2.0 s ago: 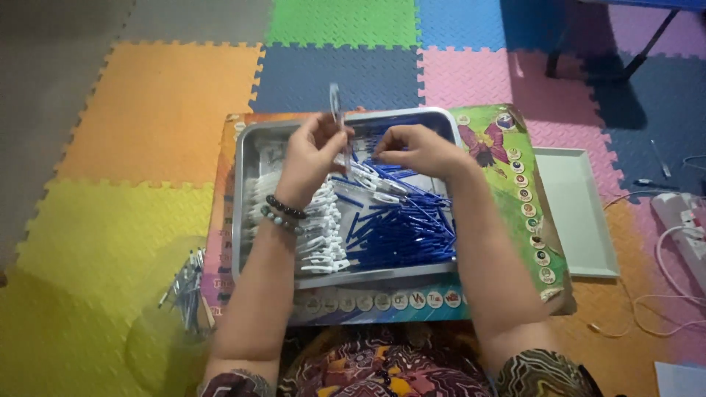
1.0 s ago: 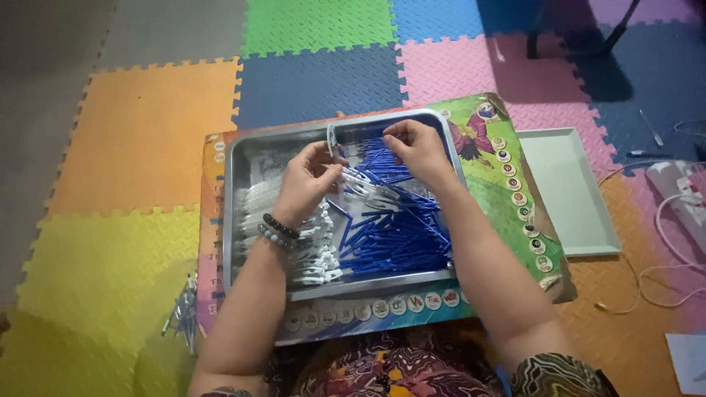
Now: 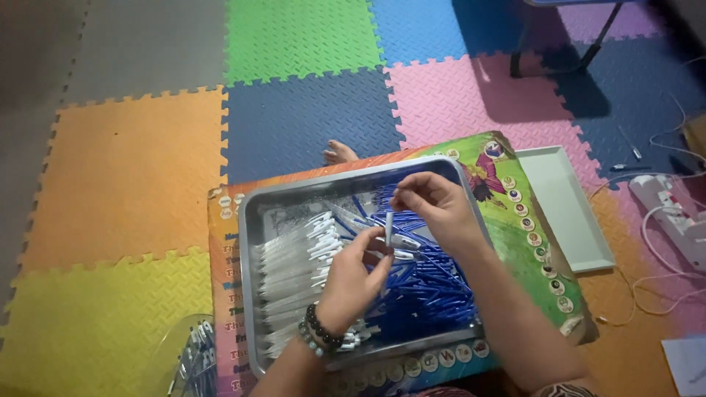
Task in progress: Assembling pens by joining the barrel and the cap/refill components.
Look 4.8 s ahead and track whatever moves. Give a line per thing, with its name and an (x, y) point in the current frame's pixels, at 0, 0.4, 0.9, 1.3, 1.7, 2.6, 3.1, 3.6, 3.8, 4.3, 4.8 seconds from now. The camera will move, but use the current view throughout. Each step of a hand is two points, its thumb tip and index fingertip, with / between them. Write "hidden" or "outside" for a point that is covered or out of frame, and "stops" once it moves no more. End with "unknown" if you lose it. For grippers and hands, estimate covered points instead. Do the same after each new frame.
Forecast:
clear pen barrel with white clip: (388, 238) (396, 232) (388, 236) (367, 234) (358, 227) (365, 232) (358, 235) (355, 230) (345, 221) (351, 231) (381, 260)
thin blue ink refill: hidden hidden hidden hidden hidden hidden hidden hidden hidden (406, 236) (421, 200)
left hand: (393, 261)/(388, 231) (395, 257)/(392, 225) (393, 256)/(386, 225) (380, 252)/(367, 223) (368, 253)/(359, 219) (373, 256)/(368, 226) (363, 260)/(361, 234) (364, 255)/(348, 211) (352, 246)/(330, 193) (354, 248)/(343, 208) (384, 265)/(380, 232)
right hand: (405, 194)/(400, 183) (402, 203)/(400, 193) (399, 212)/(396, 202) (405, 215)/(401, 204) (423, 234)/(426, 236) (425, 209)/(422, 203) (402, 211)/(399, 204) (394, 255)/(378, 236) (388, 248)/(380, 240) (396, 213)/(387, 196) (433, 179)/(441, 161)

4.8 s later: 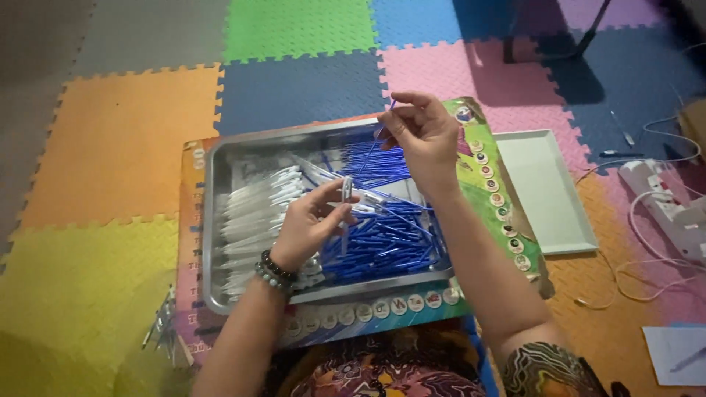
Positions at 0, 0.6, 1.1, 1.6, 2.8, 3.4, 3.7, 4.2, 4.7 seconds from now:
clear pen barrel with white clip: (345, 203) (342, 200) (313, 178) (313, 181) (341, 200) (343, 203) (341, 201) (343, 198) (343, 186)
thin blue ink refill: (377, 137) (344, 167) hidden hidden hidden hidden hidden hidden hidden
left hand: (348, 207)/(346, 177) (345, 200)/(343, 171) (315, 182)/(299, 148) (308, 181)/(300, 152) (343, 201)/(343, 178) (346, 204)/(344, 178) (343, 201)/(345, 179) (343, 199)/(344, 177) (336, 198)/(341, 181)
right hand: (388, 114)/(397, 97) (351, 149)/(343, 140) (359, 220)/(361, 220) (359, 219)/(361, 213) (355, 166)/(349, 147) (355, 154)/(351, 150) (358, 154)/(352, 149) (358, 150)/(354, 144) (362, 148)/(358, 146)

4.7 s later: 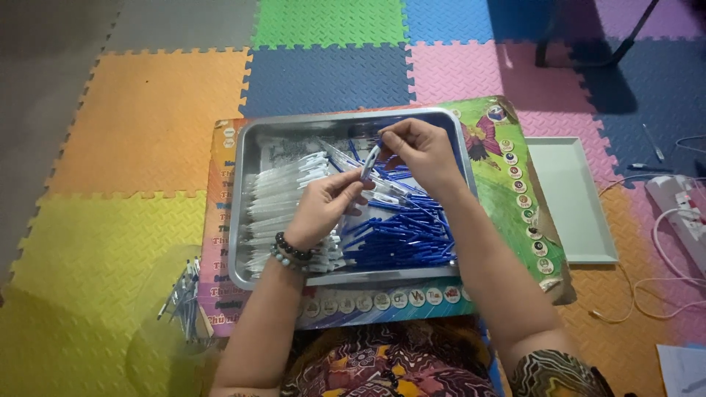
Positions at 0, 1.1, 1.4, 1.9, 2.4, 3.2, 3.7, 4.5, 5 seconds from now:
clear pen barrel with white clip: (365, 173) (341, 155) (188, 157) (139, 282) hidden hidden hidden hidden hidden
clear pen barrel with white clip: hidden hidden hidden hidden hidden hidden (359, 201) (370, 190) (378, 198)
left hand: (358, 184)/(363, 168) (339, 174)/(341, 157) (209, 176)/(198, 162) (138, 298)/(139, 296) (151, 288)/(147, 281) (293, 232)/(309, 221) (361, 208)/(359, 188) (376, 186)/(367, 167) (382, 198)/(381, 178)
right hand: (387, 136)/(383, 133) (383, 141)/(382, 137) (404, 170)/(403, 170) (429, 183)/(431, 181) (430, 184)/(430, 184) (418, 177)/(410, 164) (408, 181)/(392, 161) (390, 201)/(383, 173) (408, 155)/(408, 145)

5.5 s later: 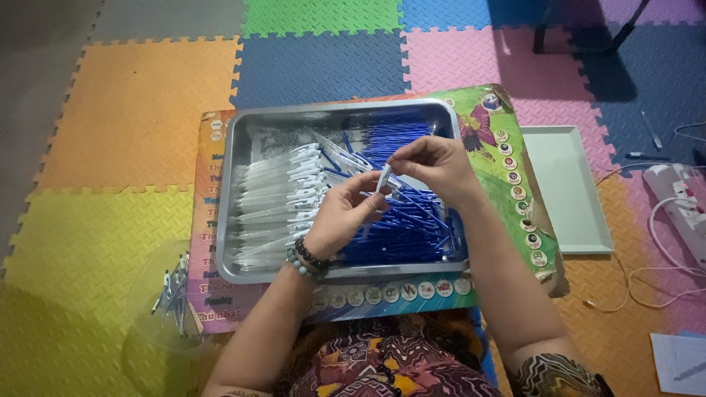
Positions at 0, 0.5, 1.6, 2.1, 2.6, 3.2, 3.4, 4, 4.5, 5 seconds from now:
clear pen barrel with white clip: (379, 190) (370, 190) (376, 196) (331, 167) (342, 172) (357, 176) (364, 180) stops
left hand: (382, 194)/(383, 174) (375, 189)/(375, 168) (374, 209)/(381, 186) (332, 170)/(327, 150) (346, 174)/(341, 154) (358, 183)/(356, 160) (367, 188)/(367, 163) stops
right hand: (395, 167)/(398, 156) (406, 201)/(411, 194) (388, 179)/(377, 171) (365, 137)/(364, 137) (358, 132)/(355, 125) (383, 147)/(379, 142) (377, 144)/(376, 122) (379, 137)/(385, 132) (375, 152)/(378, 152) (377, 156)/(378, 153)

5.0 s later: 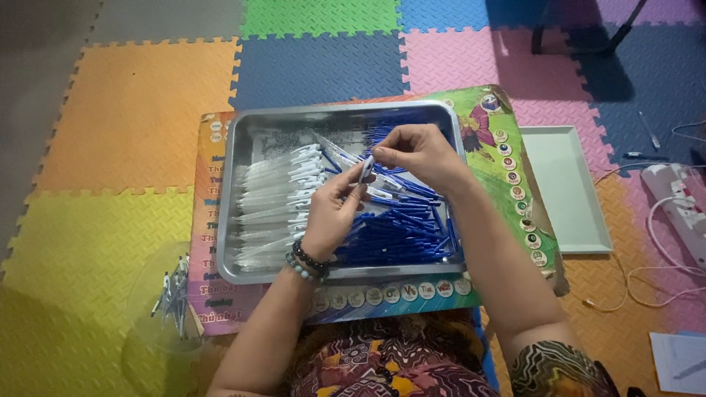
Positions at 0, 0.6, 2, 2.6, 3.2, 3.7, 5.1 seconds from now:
clear pen barrel with white clip: (364, 176) (112, 239) hidden hidden hidden hidden hidden
clear pen barrel with white clip: hidden hidden hidden (374, 180) (372, 176) (360, 175) (364, 176)
left hand: (363, 186)/(366, 162) (123, 252)/(112, 238) (371, 173)/(373, 174) (376, 186)/(377, 168) (372, 184)/(374, 167) (361, 179)/(362, 160) (366, 182)/(366, 156)
right hand: (376, 156)/(377, 153) (405, 163)/(403, 161) (395, 173)/(401, 165) (398, 137)/(401, 130) (391, 151)/(388, 150) (403, 177)/(400, 171) (389, 151)/(385, 146)

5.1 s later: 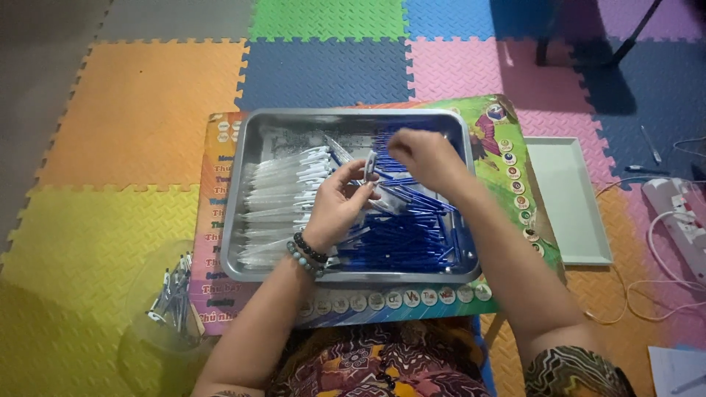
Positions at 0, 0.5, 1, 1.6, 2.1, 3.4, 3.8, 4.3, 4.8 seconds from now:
clear pen barrel with white clip: (368, 179) (353, 178) (357, 178) (369, 183) (373, 181) (372, 174) (261, 148) (125, 282) hidden
short blue pen plunger: hidden hidden hidden (390, 132) (382, 149) (384, 153) hidden hidden hidden
left hand: (371, 184)/(371, 159) (353, 177)/(331, 131) (357, 179)/(338, 137) (371, 188)/(367, 155) (377, 190)/(376, 159) (371, 184)/(374, 166) (274, 172)/(263, 141) (130, 294)/(122, 285) (140, 229)/(124, 210)
right hand: (395, 155)/(390, 150) (387, 171)/(389, 163) (387, 171)/(386, 168) (393, 146)/(394, 121) (389, 144)/(385, 121) (389, 152)/(384, 149) (392, 174)/(390, 171) (392, 175)/(397, 174) (391, 159)/(387, 153)

